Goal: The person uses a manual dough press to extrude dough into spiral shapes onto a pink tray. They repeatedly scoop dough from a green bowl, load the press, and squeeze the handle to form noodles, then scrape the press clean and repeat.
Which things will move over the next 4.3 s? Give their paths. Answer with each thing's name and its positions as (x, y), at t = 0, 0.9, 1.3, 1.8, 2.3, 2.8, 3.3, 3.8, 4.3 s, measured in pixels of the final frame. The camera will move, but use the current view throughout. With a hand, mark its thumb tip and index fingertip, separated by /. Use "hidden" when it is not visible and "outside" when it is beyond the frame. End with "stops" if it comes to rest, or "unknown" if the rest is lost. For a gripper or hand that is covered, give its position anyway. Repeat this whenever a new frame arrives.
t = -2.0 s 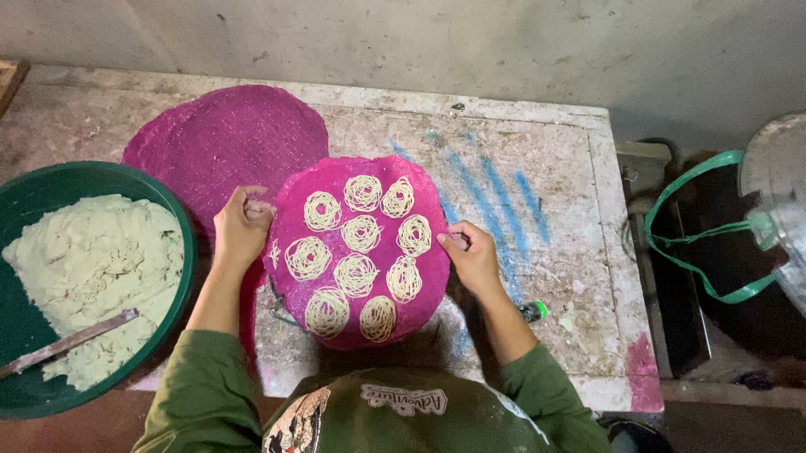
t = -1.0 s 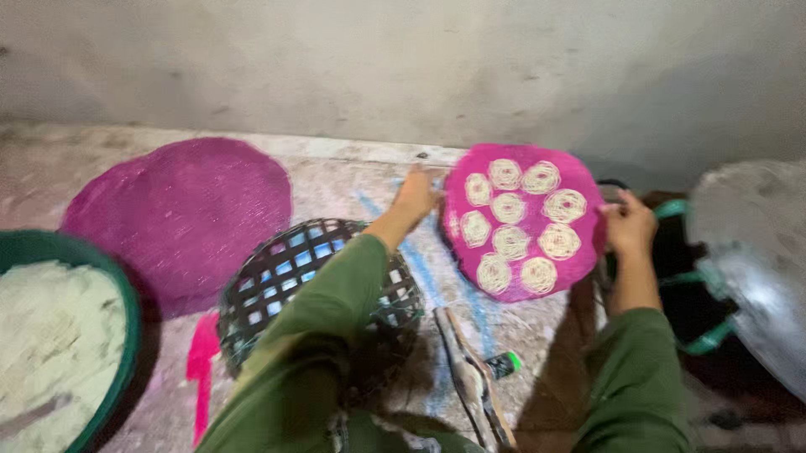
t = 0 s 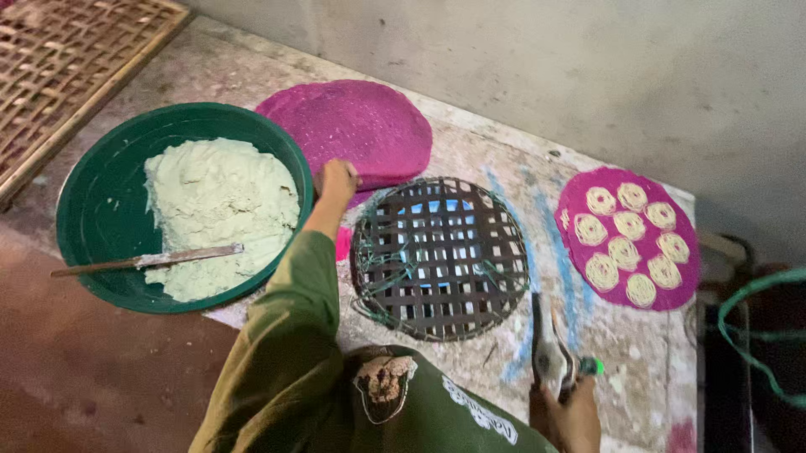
purplish-pink round mesh mat: (346, 133) (437, 246) (431, 242) stops
wooden two-handled dough press: (552, 356) (586, 387) outside outside outside outside outside outside outside
long flat dough knife: (149, 260) (149, 260) (149, 260) (166, 241) (185, 221) (204, 201) (168, 169) (234, 242) (210, 177)
left hand: (368, 174)/(363, 171) (454, 323)/(465, 292) (378, 400)/(387, 382) (157, 295)/(179, 262) (156, 271)/(170, 264) (59, 273)/(84, 259) (104, 241)/(126, 231) (114, 228)/(114, 204) (142, 236)/(77, 173)
right hand: (546, 387)/(579, 378) (540, 384)/(564, 366) (400, 419)/(403, 341) (259, 364)/(278, 334) (205, 179)/(181, 149) (241, 211)/(218, 190) (218, 195)/(165, 166) (278, 244)/(235, 235) (237, 200)/(226, 181)

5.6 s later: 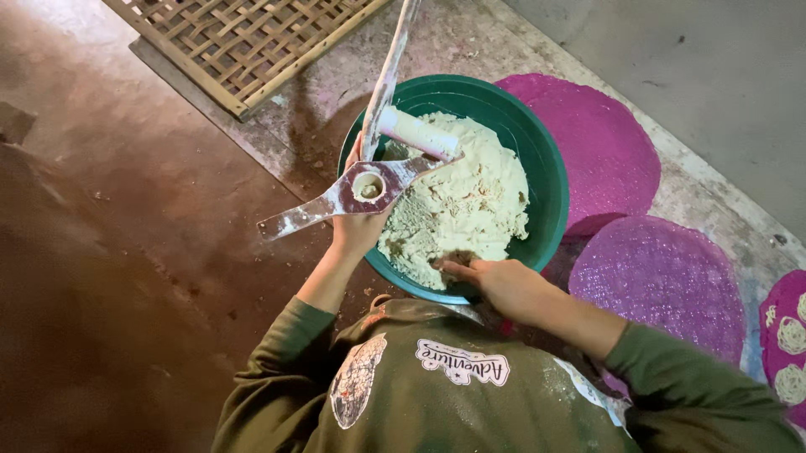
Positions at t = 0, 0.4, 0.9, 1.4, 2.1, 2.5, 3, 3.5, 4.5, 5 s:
wooden two-handled dough press: (370, 176) (413, 196) (409, 196) (384, 175) (414, 180) (383, 153) (368, 122) (554, 255) (762, 397) (724, 363)
long flat dough knife: (451, 266) (505, 245) (480, 211) (485, 182) (445, 197) (418, 165) (408, 180) (412, 201) (420, 242) (420, 242)
left hand: (401, 189)/(363, 137) (412, 214)/(413, 168) (426, 221)/(419, 169) (410, 193)/(407, 148) (421, 206)/(428, 153) (387, 156)/(374, 113) (375, 146)/(329, 70) (502, 302)/(524, 270) (720, 337)/(804, 285) (671, 265)/(693, 257)
right hand: (485, 287)/(446, 261) (529, 248)/(506, 246) (509, 225)/(503, 218) (543, 202)/(537, 197) (471, 211)/(470, 199) (451, 201)/(437, 170) (441, 216)/(430, 188) (690, 247)/(674, 162) (801, 436)/(684, 408) (774, 413)/(689, 410)

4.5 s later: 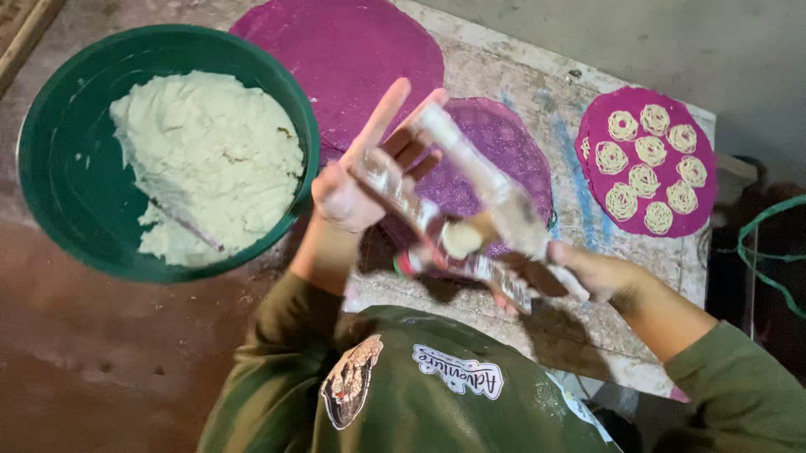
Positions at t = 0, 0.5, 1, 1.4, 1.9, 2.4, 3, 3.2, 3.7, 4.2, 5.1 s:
wooden two-handled dough press: (485, 229) (486, 212) (479, 206) (484, 203) (473, 194) (457, 196) (443, 150) (428, 150) (441, 141) (464, 131) (454, 104)
left hand: (346, 192)/(411, 105) (400, 140)/(410, 123) (394, 118)/(406, 123) (394, 120)/(408, 123) (416, 182)/(429, 188) (339, 116)/(400, 92) (340, 83)/(360, 92) (318, 74)/(343, 84) (349, 79)/(397, 89) (393, 178)/(388, 153) (366, 41)/(382, 52)
right hand: (552, 248)/(495, 268) (540, 237)/(505, 266) (517, 234)/(510, 269) (519, 233)/(515, 268) (507, 221)/(494, 233) (506, 212)/(477, 243) (479, 166)/(483, 194) (462, 167)/(466, 197) (474, 156)/(474, 181) (496, 149)/(487, 171) (485, 118)/(487, 143)

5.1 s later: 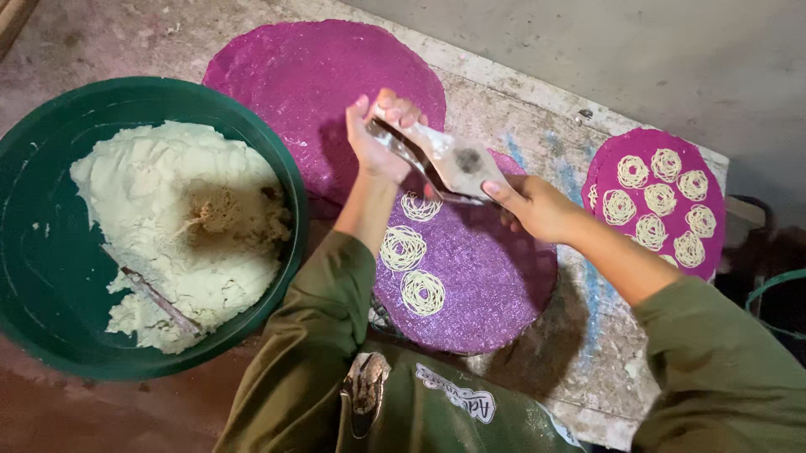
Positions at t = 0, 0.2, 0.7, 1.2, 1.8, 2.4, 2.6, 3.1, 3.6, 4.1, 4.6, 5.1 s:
wooden two-handled dough press: (456, 167) (445, 172) (468, 154) (495, 144) (496, 159) (507, 161) (518, 146) (532, 138) (493, 199) outside (128, 335) (8, 269)
left hand: (360, 97)/(378, 111) (351, 98)/(371, 111) (395, 108)/(420, 132) (416, 166)/(413, 137) (414, 62)/(440, 92) (428, 75)/(447, 96) (439, 63)/(469, 75) (471, 119)/(469, 124) (486, 229)/(489, 196) (230, 433)/(261, 400) (102, 356)/(150, 346) (52, 271)/(9, 255)
right hand: (489, 187)/(490, 202) (477, 189)/(484, 219) (499, 174)/(501, 200) (527, 172)/(518, 192) (523, 179)/(515, 183) (533, 181)/(529, 199) (544, 168)/(545, 184) (556, 170)/(552, 173) (539, 274)/(549, 237) outside/(348, 442) (181, 247)/(154, 254) (195, 280)/(194, 273)

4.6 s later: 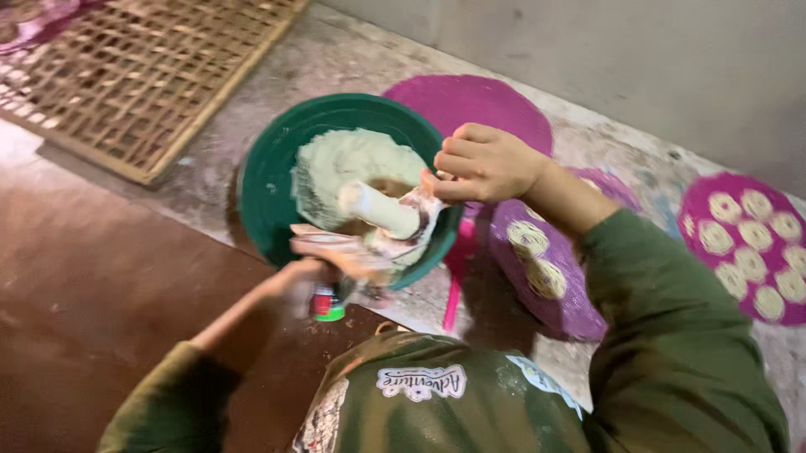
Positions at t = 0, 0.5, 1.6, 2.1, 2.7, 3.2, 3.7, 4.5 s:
wooden two-handled dough press: (365, 245) (271, 202) (281, 198) (305, 198) (314, 210) (294, 194) (302, 172) (309, 210)
long flat dough knife: hidden hidden (382, 234) (363, 184) (367, 192) (354, 166) (367, 182) (379, 197)
left hand: (325, 271)/(351, 274) (295, 209)/(276, 192) (301, 201)/(267, 165) (332, 209)/(312, 179) (338, 220)/(317, 180) (315, 201)/(298, 174) (320, 191)/(299, 165) (334, 225)/(316, 188)
right hand: (437, 173)/(424, 173) (351, 250)/(352, 245) (418, 235)/(402, 228) (398, 183)/(393, 180) (416, 183)/(402, 182) (403, 181)/(389, 166) (394, 203)/(378, 185) (428, 194)/(414, 192)

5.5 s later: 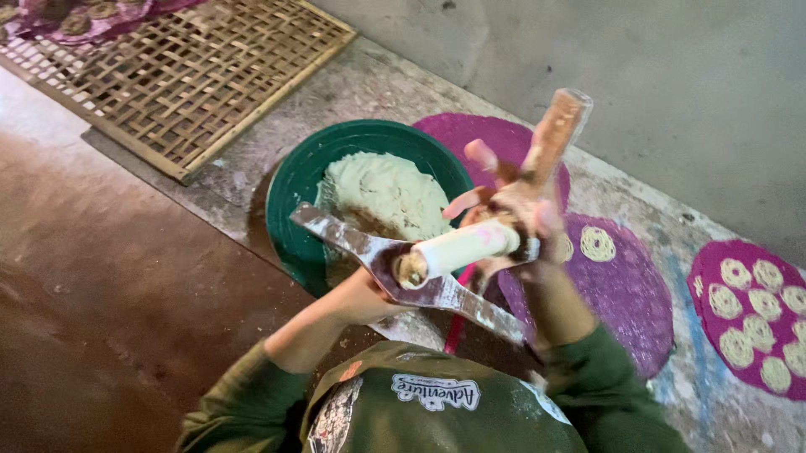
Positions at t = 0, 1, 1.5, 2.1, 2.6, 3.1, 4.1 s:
wooden two-handled dough press: (441, 258) (700, 346) (668, 368) (656, 350) (673, 351) (671, 348) (626, 291)
left hand: (430, 298)/(438, 252) (634, 309)/(705, 254) (615, 264)/(630, 265) (609, 250)/(619, 257) (626, 246)/(645, 252) (568, 335)/(584, 312) (566, 203)/(578, 215)
right hand: (546, 207)/(528, 118) (777, 423)/(662, 387) (707, 409)/(660, 433) (692, 387)/(659, 415) (699, 386)/(674, 411) (705, 387)/(665, 393) (660, 311)/(646, 348)

